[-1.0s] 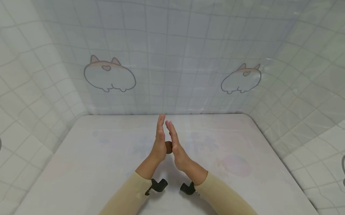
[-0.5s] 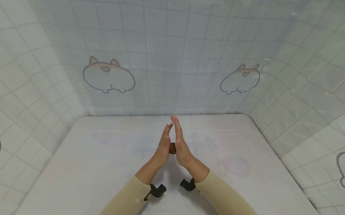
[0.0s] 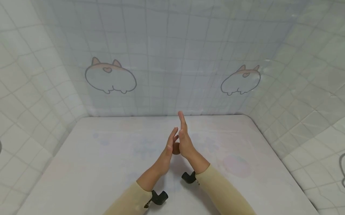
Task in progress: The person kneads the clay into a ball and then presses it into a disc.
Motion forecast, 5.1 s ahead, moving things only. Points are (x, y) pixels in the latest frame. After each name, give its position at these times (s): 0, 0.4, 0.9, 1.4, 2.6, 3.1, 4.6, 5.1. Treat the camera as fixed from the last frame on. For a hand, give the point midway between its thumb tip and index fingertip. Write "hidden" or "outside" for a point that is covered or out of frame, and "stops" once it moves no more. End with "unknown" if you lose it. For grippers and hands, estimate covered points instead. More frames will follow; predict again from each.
left hand: (167, 136) (160, 131) (157, 126) (166, 130) (160, 126) (165, 130) (161, 123) (169, 131)
right hand: (176, 121) (172, 125) (170, 132) (176, 129) (171, 131) (178, 132) (174, 134) (178, 126)

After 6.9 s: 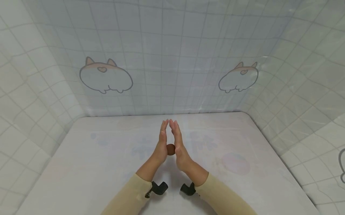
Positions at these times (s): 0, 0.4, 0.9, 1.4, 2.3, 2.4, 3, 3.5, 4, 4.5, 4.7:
left hand: (160, 125) (165, 130) (163, 132) (157, 126) (160, 121) (162, 124) (165, 131) (157, 128) (156, 123) (162, 126) (165, 129)
right hand: (173, 134) (175, 125) (175, 120) (170, 126) (174, 133) (174, 132) (173, 123) (169, 125) (167, 134) (171, 134) (173, 130)

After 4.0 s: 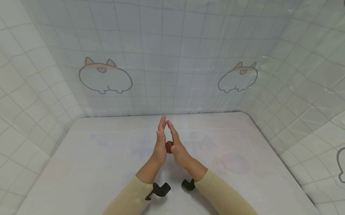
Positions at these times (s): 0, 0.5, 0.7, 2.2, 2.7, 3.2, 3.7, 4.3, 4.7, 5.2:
brown clay ball: (169, 147) (172, 148) (174, 149) (170, 148) (174, 148) (176, 148) (171, 148) (172, 149) (175, 150) (176, 151)
left hand: (156, 123) (161, 127) (164, 130) (161, 123) (164, 130) (164, 133) (157, 127) (161, 125) (166, 133) (166, 136)
right hand: (167, 134) (171, 134) (172, 130) (169, 133) (175, 126) (174, 122) (168, 131) (171, 136) (174, 130) (175, 127)

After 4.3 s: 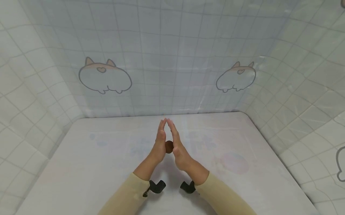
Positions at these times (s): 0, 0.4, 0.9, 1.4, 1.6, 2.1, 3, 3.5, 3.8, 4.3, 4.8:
left hand: (159, 124) (164, 132) (163, 135) (154, 127) (153, 124) (157, 124) (165, 133) (155, 126) (153, 122) (160, 128) (164, 134)
right hand: (168, 134) (171, 128) (172, 126) (168, 132) (166, 136) (166, 137) (174, 125) (168, 133) (166, 137) (170, 134) (172, 127)

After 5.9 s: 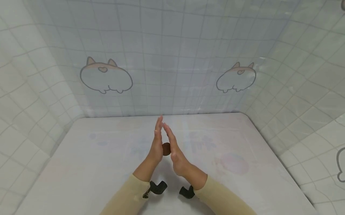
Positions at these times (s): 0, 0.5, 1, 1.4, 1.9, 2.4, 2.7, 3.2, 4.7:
brown clay ball: (166, 149) (172, 150) (173, 149) (168, 148) (170, 148) (173, 148) (174, 147) (170, 150) (170, 149)
left hand: (154, 123) (163, 132) (160, 131) (153, 125) (160, 125) (164, 130) (159, 129) (156, 127) (157, 124)
right hand: (165, 139) (172, 130) (170, 129) (166, 135) (169, 135) (172, 129) (172, 129) (168, 137) (170, 136)

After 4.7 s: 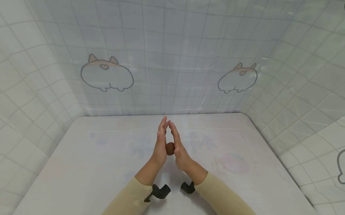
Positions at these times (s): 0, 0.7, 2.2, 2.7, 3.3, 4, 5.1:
left hand: (157, 124) (165, 129) (156, 127) (156, 130) (155, 122) (163, 131) (154, 123)
right hand: (170, 136) (175, 127) (166, 137) (170, 130) (165, 135) (172, 126) (163, 137)

